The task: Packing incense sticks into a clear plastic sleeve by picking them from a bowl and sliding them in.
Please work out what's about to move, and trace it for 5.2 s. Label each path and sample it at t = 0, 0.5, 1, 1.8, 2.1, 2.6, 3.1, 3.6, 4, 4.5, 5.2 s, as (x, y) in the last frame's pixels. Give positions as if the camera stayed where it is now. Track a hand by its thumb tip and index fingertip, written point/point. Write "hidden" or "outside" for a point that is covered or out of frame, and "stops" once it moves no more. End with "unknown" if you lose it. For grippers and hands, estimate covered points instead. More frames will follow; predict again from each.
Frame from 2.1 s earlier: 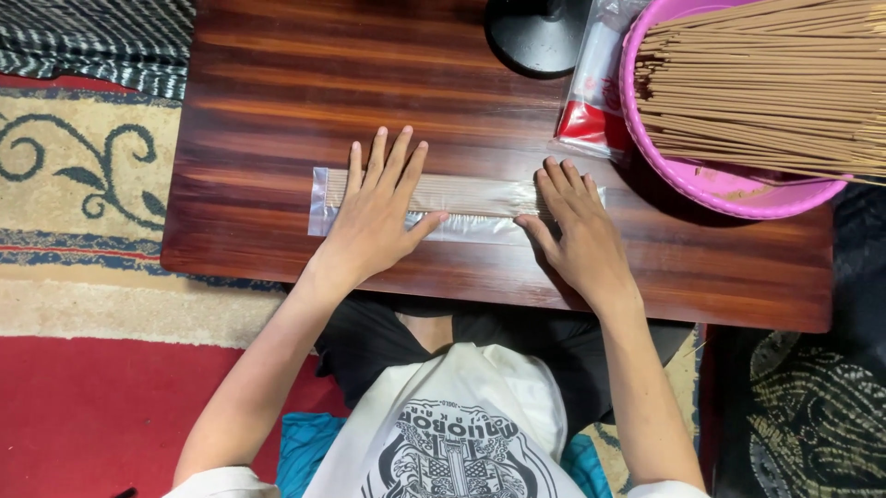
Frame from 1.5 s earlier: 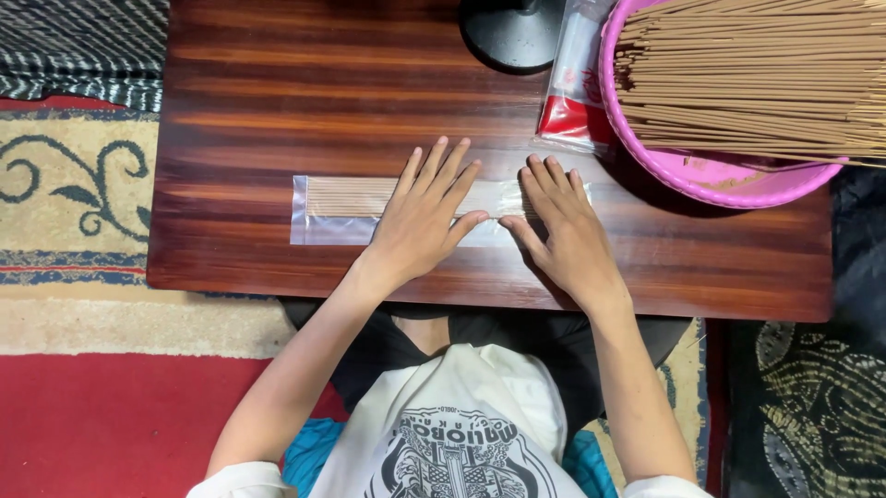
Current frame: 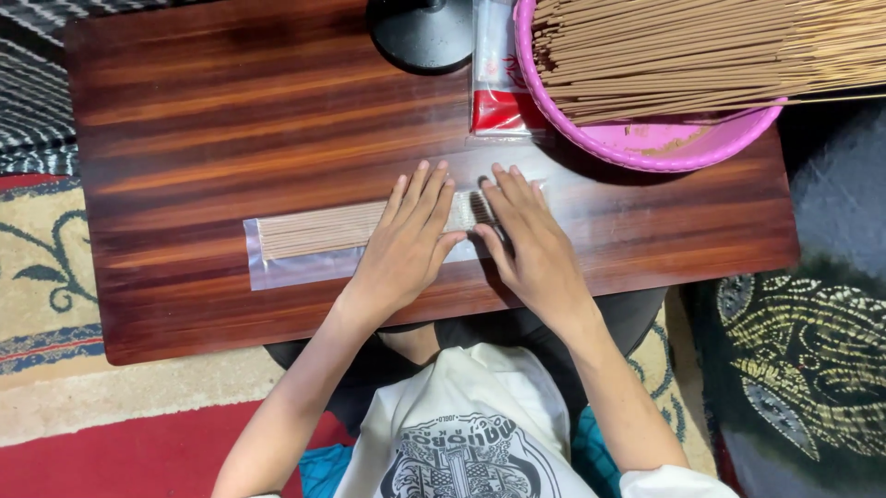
clear plastic sleeve of incense sticks: (399, 237) (399, 233) (402, 232) (400, 234) (398, 236) (402, 232) (397, 236) (399, 234) (398, 232) (418, 230) (418, 230)
left hand: (465, 230)/(453, 180) (422, 242)/(433, 236) (424, 238)/(430, 233) (417, 252)/(403, 236) (310, 247)/(292, 248) (302, 253)/(278, 250) (388, 239)/(371, 189) (390, 238)/(357, 171) (413, 236)/(428, 209) (554, 132)/(565, 127) (585, 34)/outside
right hand: (474, 225)/(482, 178) (461, 220)/(459, 183) (455, 239)/(433, 223) (417, 237)/(389, 209) (412, 238)/(387, 210) (423, 237)/(395, 207) (423, 240)/(396, 202) (447, 237)/(438, 181) (483, 231)/(471, 189) (609, 155)/(598, 139) outside

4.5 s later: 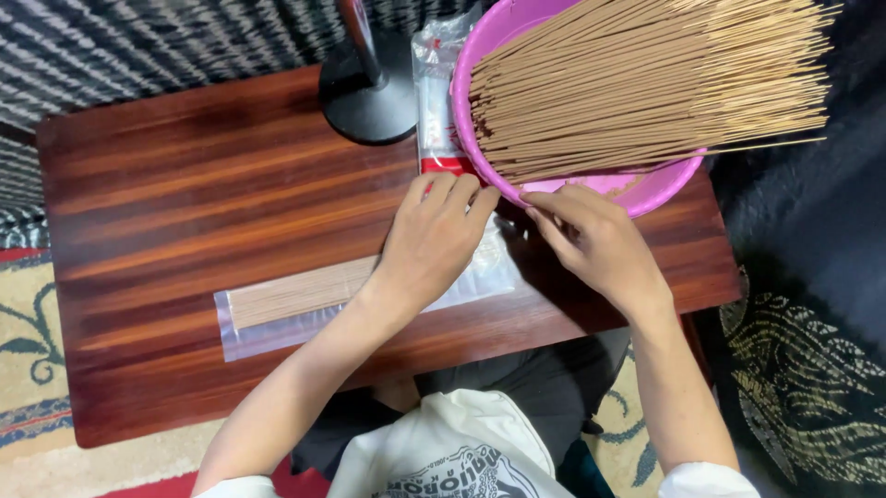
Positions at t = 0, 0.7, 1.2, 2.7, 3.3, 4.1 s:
brown incense stick: hidden hidden hidden (647, 278) (590, 250) (548, 260)
left hand: (483, 197)/(490, 193) (505, 106)/(518, 70) (511, 96)/(514, 83) (479, 263)/(466, 230) (504, 320)/(499, 282) (512, 373)/(512, 298)
right hand: (534, 214)/(522, 201) (619, 58)/(611, 50) (608, 63)/(612, 57) (561, 248)/(559, 243) (527, 261)/(515, 257) (536, 261)/(532, 258)

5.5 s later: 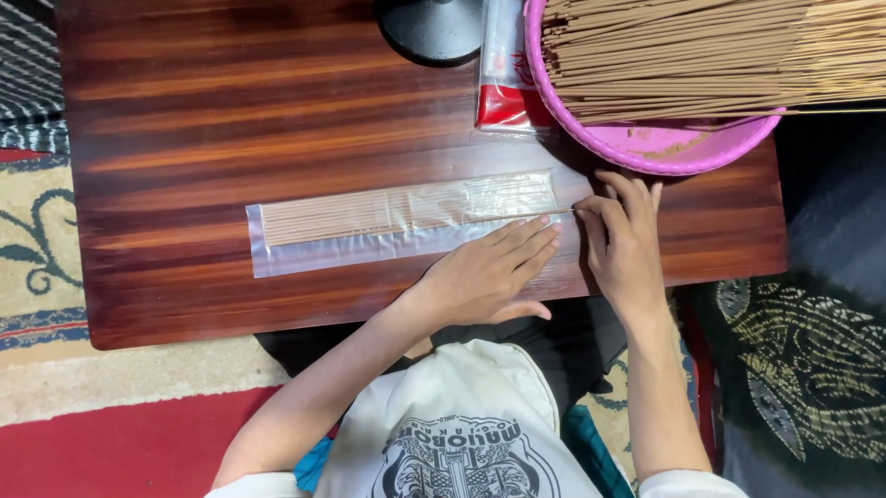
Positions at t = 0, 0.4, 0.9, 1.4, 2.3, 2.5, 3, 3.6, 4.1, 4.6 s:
brown incense stick: (498, 217) (492, 219) (446, 226) hidden hidden hidden hidden hidden hidden hidden
left hand: (550, 314)/(559, 237) (549, 315)/(559, 238) (547, 313)/(557, 237) (474, 273)/(471, 245) (370, 257)/(363, 250) (361, 253)/(358, 244) (360, 252)/(359, 239) (383, 256)/(344, 200) (377, 234)/(341, 193) (364, 233)/(331, 181)
right hand: (580, 207)/(579, 204) (574, 210)/(577, 210) (563, 220)/(570, 193) (575, 218)/(573, 196) (426, 236)/(417, 220) (397, 234)/(379, 216) (385, 233)/(368, 201) (387, 233)/(375, 192) (386, 233)/(375, 193) (396, 238)/(388, 192)

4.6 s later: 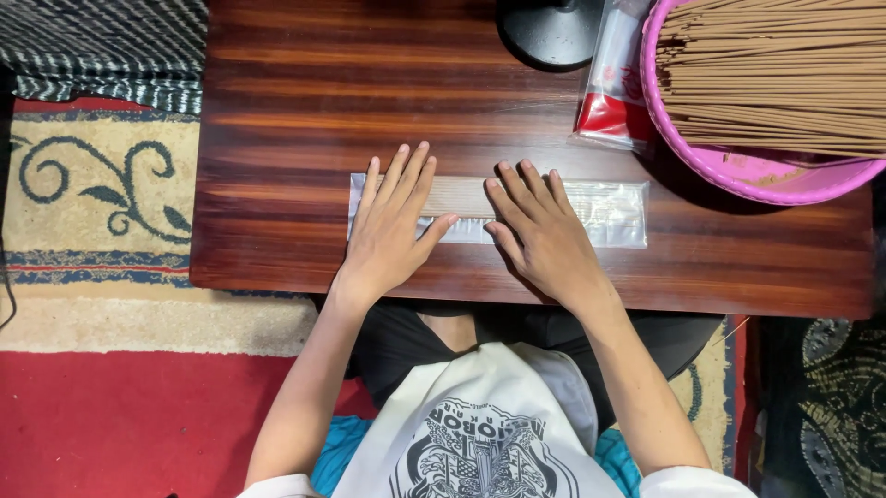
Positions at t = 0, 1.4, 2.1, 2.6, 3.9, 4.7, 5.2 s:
clear plastic sleeve of incense sticks: (498, 210) (495, 213) (497, 212) (495, 214) (535, 207) (528, 231) (528, 231)
left hand: (457, 216)/(430, 162) (522, 220)/(517, 165) (516, 219)/(531, 176) (517, 216)/(529, 162) (599, 205)/(591, 193) (708, 103)/(713, 99) (704, 110)/(712, 103)
right hand: (487, 224)/(486, 179) (550, 226)/(555, 184) (570, 213)/(583, 175) (563, 220)/(593, 170) (669, 202)/(652, 190) (824, 111)/(830, 105) (823, 108)/(829, 107)

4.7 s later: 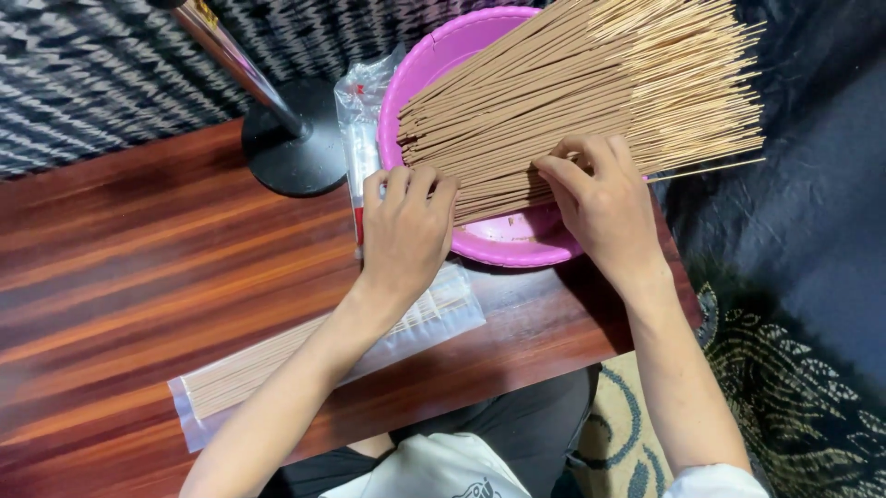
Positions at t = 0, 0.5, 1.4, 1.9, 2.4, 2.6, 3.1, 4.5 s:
brown incense stick: hidden hidden (516, 233) (466, 293) (437, 285) (441, 290) (423, 311) (405, 306)
left hand: (451, 186)/(449, 184) (451, 192)/(451, 187) (357, 270)/(359, 265) (320, 328)/(308, 304) (317, 338)/(315, 332) (315, 338)/(314, 333) (308, 332)/(311, 327) (317, 346)/(310, 328)
right hand: (544, 167)/(541, 164) (542, 165)/(540, 166) (454, 242)/(434, 215) (358, 304)/(347, 309) (365, 305)/(346, 305) (367, 306)/(348, 306) (359, 309)/(347, 302) (362, 310)/(353, 305)

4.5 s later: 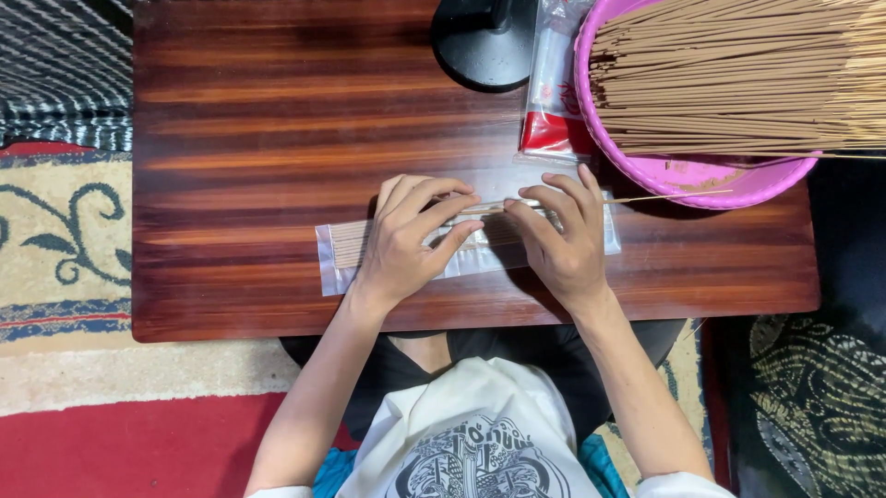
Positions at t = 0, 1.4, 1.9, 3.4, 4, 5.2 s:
brown incense stick: (570, 205) (528, 210) (514, 209) (470, 214) (454, 211) (401, 215)

